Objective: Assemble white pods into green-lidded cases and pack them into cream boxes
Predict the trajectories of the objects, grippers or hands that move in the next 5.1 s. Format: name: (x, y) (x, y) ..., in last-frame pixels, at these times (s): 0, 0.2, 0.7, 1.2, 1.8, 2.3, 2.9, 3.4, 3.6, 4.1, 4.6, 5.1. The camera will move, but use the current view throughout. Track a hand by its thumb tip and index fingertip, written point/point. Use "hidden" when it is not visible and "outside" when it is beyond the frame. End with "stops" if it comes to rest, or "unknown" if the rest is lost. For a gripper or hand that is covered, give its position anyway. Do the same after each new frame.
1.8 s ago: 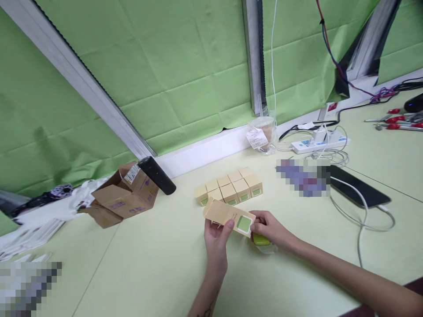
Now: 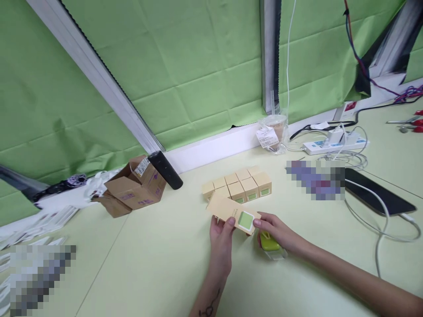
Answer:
cream box with green label: (233, 214) (231, 215) (214, 223) (185, 212) (195, 207) stops
cream box with green label: (208, 189) (208, 189) (208, 189) (208, 189) (201, 188) (244, 222) (245, 222) (247, 223) (247, 223) (211, 208) (227, 213) (240, 222)
green-lidded clear case: (271, 244) (271, 244) (271, 244) (275, 221) (270, 210) (275, 208) stops
green-lidded clear case: hidden hidden hidden hidden hidden hidden hidden (243, 219) (246, 219) (257, 229) (257, 233) (257, 233)
left hand: (230, 216)/(225, 205) (220, 212)/(230, 208) (209, 208)/(206, 209) (182, 206)/(177, 203) (208, 193)/(203, 182) (241, 231)/(245, 212) (233, 231)/(245, 218) (233, 230)/(241, 222) (234, 232)/(245, 225) (217, 208)/(209, 200) (228, 210)/(222, 200) (244, 227)/(225, 220)
right hand: (252, 221)/(250, 229) (254, 224)/(253, 232) (253, 237)/(248, 232) (265, 197)/(271, 213) (266, 196)/(266, 199) (253, 231)/(244, 211) (258, 233)/(247, 225) (254, 223)/(251, 217) (253, 225)/(249, 223) (256, 216)/(255, 219) (253, 227)/(251, 201) (263, 229)/(262, 213)

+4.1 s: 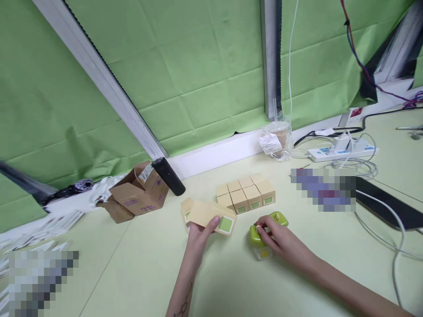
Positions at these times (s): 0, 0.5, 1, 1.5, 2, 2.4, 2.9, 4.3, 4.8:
cream box with green label: (213, 217) (229, 224) (243, 233) (232, 228) (233, 221) (197, 216) (187, 214) (183, 212) (183, 212)
cream box with green label: (267, 192) (267, 192) (267, 192) (267, 192) (267, 192) (267, 192) (267, 192) (242, 211) (240, 219)
left hand: (219, 217)/(211, 209) (230, 220)/(224, 209) (246, 238)/(227, 230) (228, 225)/(226, 218) (240, 230)/(228, 214) (197, 211)/(183, 205) (194, 212)/(192, 205) (240, 223)/(239, 198) (233, 228)/(241, 220)
right hand: (259, 227)/(259, 230) (256, 239)/(254, 210) (267, 242)/(266, 224) (271, 241)/(262, 233) (259, 240)/(257, 230) (262, 246)/(251, 238) (266, 232)/(256, 232) (260, 219)/(260, 215) (252, 221)/(243, 220)

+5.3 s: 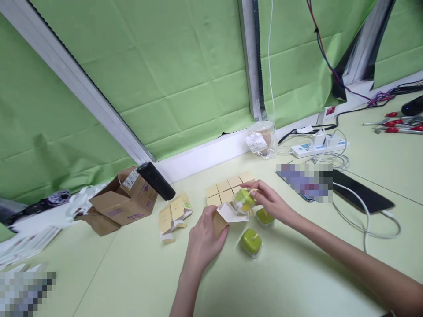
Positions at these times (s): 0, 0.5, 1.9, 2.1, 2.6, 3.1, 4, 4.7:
cream box with green label: (225, 217) (221, 216) (222, 217) (224, 216) (218, 221) (172, 211) stops
cream box with green label: (240, 196) (240, 196) (240, 196) (240, 196) (240, 196) (240, 196) (241, 201) (237, 216)
green-lidded clear case: (243, 201) (264, 199) stops
left hand: (224, 225)/(218, 209) (213, 211)/(215, 209) (225, 223)/(216, 208) (233, 226)/(223, 210) (221, 220)/(209, 207) (165, 204)/(163, 202) (219, 208)/(220, 199) (240, 228)/(239, 204)
right hand: (252, 193)/(249, 196) (262, 194)/(267, 195) (251, 225)/(238, 213) (255, 216)/(240, 212) (244, 249)/(228, 248) (256, 185)/(248, 176) (251, 204)/(240, 193) (255, 213)/(240, 207)

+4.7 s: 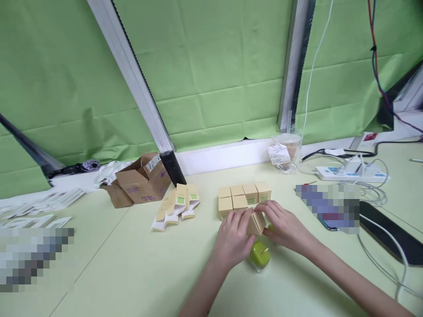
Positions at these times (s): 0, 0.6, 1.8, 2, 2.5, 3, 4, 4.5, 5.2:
cream box with green label: (255, 222) (247, 224) (227, 211) (224, 209) (241, 221) (230, 216) (178, 193) (169, 197) (159, 211)
cream box with green label: (263, 191) (263, 191) (263, 191) (263, 191) (263, 191) (263, 191) (263, 191) (262, 193) (252, 208)
left hand: (250, 235)/(254, 211) (236, 233)/(243, 216) (226, 216)/(211, 212) (221, 212)/(218, 208) (250, 232)/(238, 212) (229, 219)/(226, 207) (183, 185)/(178, 182) (171, 191)/(169, 189) (254, 229)/(245, 190)
right hand: (269, 225)/(254, 214) (256, 231)/(248, 228) (262, 214)/(263, 219) (258, 220)/(254, 211) (262, 235)/(253, 214) (251, 240)/(245, 216) (258, 211)/(249, 204) (266, 196)/(257, 186) (266, 214)/(257, 200)

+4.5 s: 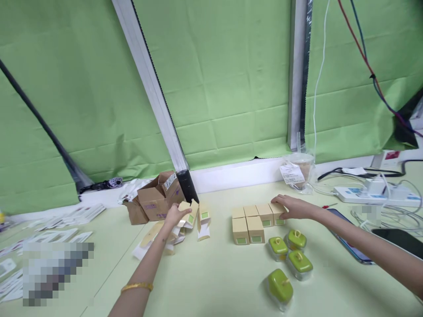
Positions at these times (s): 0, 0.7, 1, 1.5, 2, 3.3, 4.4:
cream box with green label: (185, 214) (176, 229) stops
cream box with green label: (279, 213) (270, 229) (265, 246) (265, 251) (253, 247) (259, 241) (223, 249)
green-lidded clear case: hidden hidden hidden (266, 248) (289, 230) (318, 245) (318, 245)
left hand: (188, 208)/(185, 206) (274, 252)/(262, 209) (266, 261)/(264, 227) (254, 261)/(266, 257) (255, 260)/(247, 238) (263, 243)/(249, 233) (225, 241)/(211, 229)
right hand: (284, 217)/(274, 206) (286, 237)/(275, 220) (279, 253)/(277, 238) (279, 255)/(272, 252) (299, 221)/(294, 224) (286, 266)/(279, 243) (253, 263)/(248, 255)

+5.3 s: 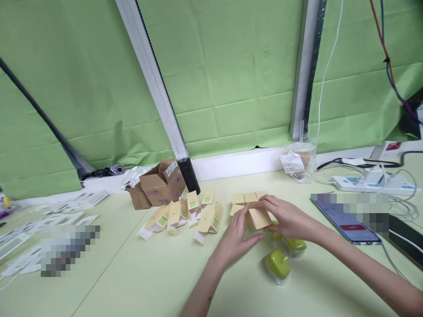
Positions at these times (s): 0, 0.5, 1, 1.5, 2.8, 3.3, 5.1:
cream box with green label: (259, 217) (252, 226) (262, 237) (230, 226) (259, 222) (250, 218) (202, 207)
green-lidded clear case: hidden hidden (262, 228) (271, 225) (267, 241) stops
left hand: (261, 239)/(252, 207) (249, 239)/(250, 216) (255, 248)/(263, 236) (232, 237)/(228, 216) (267, 230)/(252, 215) (248, 219)/(240, 205) (194, 199)/(188, 199)
right hand: (269, 226)/(254, 210) (270, 243)/(270, 237) (268, 235)/(268, 238) (275, 220)/(271, 218) (273, 237)/(262, 216) (269, 239)/(263, 211) (261, 199)/(257, 192)

